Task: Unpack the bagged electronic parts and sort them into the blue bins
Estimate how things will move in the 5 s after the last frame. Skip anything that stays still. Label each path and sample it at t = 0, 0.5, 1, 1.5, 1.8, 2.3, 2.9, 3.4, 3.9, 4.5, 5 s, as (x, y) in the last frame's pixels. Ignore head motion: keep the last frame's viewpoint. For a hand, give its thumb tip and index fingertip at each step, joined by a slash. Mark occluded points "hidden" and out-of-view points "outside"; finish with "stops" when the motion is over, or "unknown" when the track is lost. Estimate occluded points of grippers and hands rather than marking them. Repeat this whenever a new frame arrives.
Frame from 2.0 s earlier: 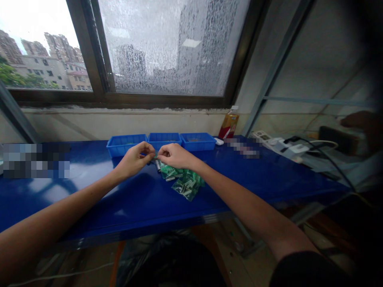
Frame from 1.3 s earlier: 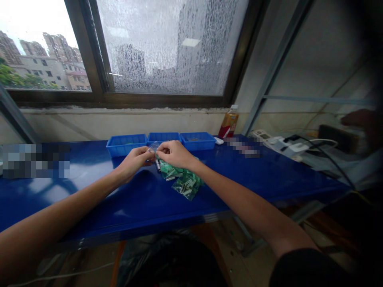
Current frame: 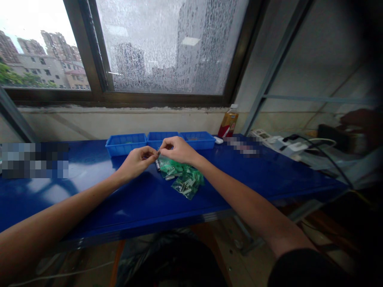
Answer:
small clear plastic bag: (159, 153) (157, 152) (157, 152) (157, 150) (157, 147) (155, 145) (153, 145) (156, 143) (151, 141) (154, 148) hidden
left hand: (159, 156)/(158, 158) (157, 152)/(157, 156) (158, 153)/(156, 157) (158, 153)/(157, 157) (158, 153)/(156, 158) (155, 149)/(154, 151) (152, 148)/(150, 152) (150, 148)/(151, 147) (149, 140)/(156, 153) (155, 152)/(155, 152) (151, 159)/(155, 149)
right hand: (162, 151)/(161, 154) (161, 152)/(161, 152) (159, 150)/(158, 152) (158, 152)/(158, 154) (159, 147)/(159, 149) (157, 147)/(158, 150) (157, 148)/(158, 148) (156, 144)/(157, 149) (158, 147)/(156, 147) (157, 151)/(153, 149) (200, 127)/(199, 119)

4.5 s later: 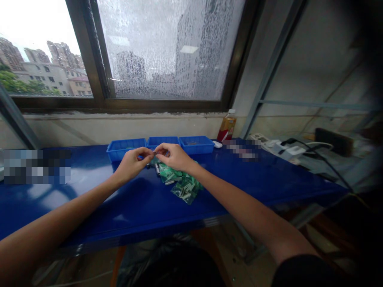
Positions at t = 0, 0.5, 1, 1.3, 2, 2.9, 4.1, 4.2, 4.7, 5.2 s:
green plastic bag: (154, 161) (154, 161) (149, 158) (152, 154) (153, 153) (151, 144) (151, 151) (153, 151) (147, 152) (154, 147)
left hand: (154, 157)/(155, 157) (151, 163)/(155, 154) (145, 151)/(147, 152) (148, 149)/(149, 148) (152, 148)/(152, 152) (156, 153)/(156, 158) (143, 155)/(157, 146) (146, 157)/(159, 146) (148, 147)/(151, 150) (153, 156)/(155, 144)
right hand: (157, 156)/(153, 154) (198, 131)/(198, 124) (158, 153)/(158, 150) (158, 142)/(157, 147) (163, 152)/(155, 153) (158, 144)/(162, 146) (157, 147)/(157, 150) (160, 147)/(160, 148) (154, 155)/(151, 157) (158, 147)/(160, 155)

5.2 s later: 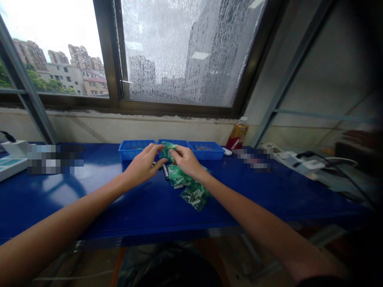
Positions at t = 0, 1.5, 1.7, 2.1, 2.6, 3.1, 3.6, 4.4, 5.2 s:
green plastic bag: (168, 151) (137, 150) stops
small white electronic part: hidden (152, 167) (152, 167) (155, 165) (164, 159) (162, 159) (163, 156) (189, 148) hidden
right hand: (169, 150)/(170, 158) (172, 155)/(170, 152) (169, 158)/(168, 155) (164, 165)/(163, 161) (164, 161)/(167, 164) (163, 162)/(163, 158) (163, 159)/(164, 157) (188, 146)/(189, 147) (165, 165)/(163, 159)

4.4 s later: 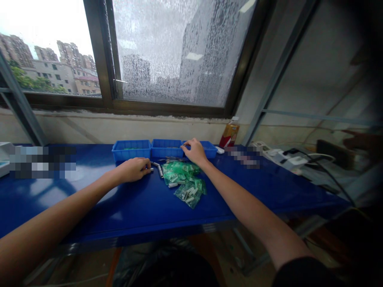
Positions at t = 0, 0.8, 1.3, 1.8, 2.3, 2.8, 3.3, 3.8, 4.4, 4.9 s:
small white electronic part: (151, 167) (157, 162) (157, 162) (156, 158) (156, 157) (157, 158) (158, 157) stops
left hand: (149, 170)/(149, 169) (153, 161)/(151, 167) (154, 160)/(153, 167) (156, 159)/(156, 158) (157, 160)/(157, 155) (155, 156)/(154, 162) (156, 159)/(157, 157) (155, 157)/(156, 158) (155, 156)/(154, 161) (155, 156)/(156, 156)
right hand: (182, 145)/(183, 146) (159, 164)/(157, 158) (158, 164)/(159, 162) (159, 158)/(160, 160) (159, 156)/(161, 161) (158, 162)/(157, 158) (159, 157)/(161, 163) (159, 158)/(160, 160) (158, 159)/(159, 159) (158, 157)/(159, 156)

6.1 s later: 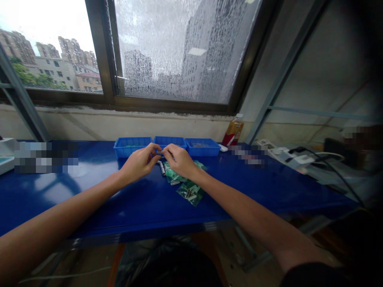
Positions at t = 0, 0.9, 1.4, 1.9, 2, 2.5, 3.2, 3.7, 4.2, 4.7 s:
small white electronic part: (161, 152) (160, 154) (161, 154) (162, 152) (161, 151) (161, 151) (168, 144) (181, 143) hidden hidden
left hand: (159, 156)/(160, 150) (160, 157)/(162, 152) (157, 151)/(155, 160) (159, 155)/(160, 152) (158, 153)/(158, 154) (157, 151)/(157, 153) (155, 156)/(156, 154) (151, 165)/(150, 164) (154, 162)/(154, 163) (157, 156)/(158, 157)
right hand: (163, 151)/(164, 157) (163, 150)/(165, 156) (161, 157)/(160, 153) (162, 151)/(163, 156) (162, 152)/(162, 154) (162, 154)/(162, 153) (170, 146)/(170, 146) (182, 142)/(182, 143) (183, 144)/(182, 144) (165, 155)/(164, 153)

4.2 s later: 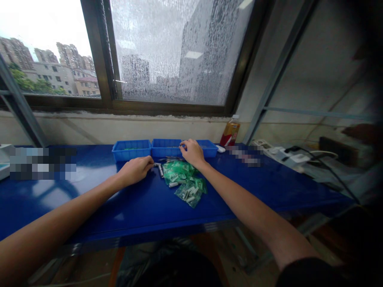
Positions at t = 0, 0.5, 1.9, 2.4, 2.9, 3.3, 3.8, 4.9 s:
small white electronic part: (156, 164) (158, 160) (157, 154) stops
left hand: (152, 165)/(153, 166) (155, 159)/(156, 160) (156, 158)/(157, 153) (156, 156)/(157, 157) (156, 156)/(155, 162) (157, 158)/(158, 155) (157, 157)/(158, 154) (154, 154)/(153, 160)
right hand: (181, 146)/(180, 146) (163, 157)/(162, 156) (160, 156)/(161, 159) (159, 157)/(159, 158) (159, 160)/(158, 156) (160, 155)/(160, 159) (160, 156)/(160, 157) (158, 159)/(158, 154)

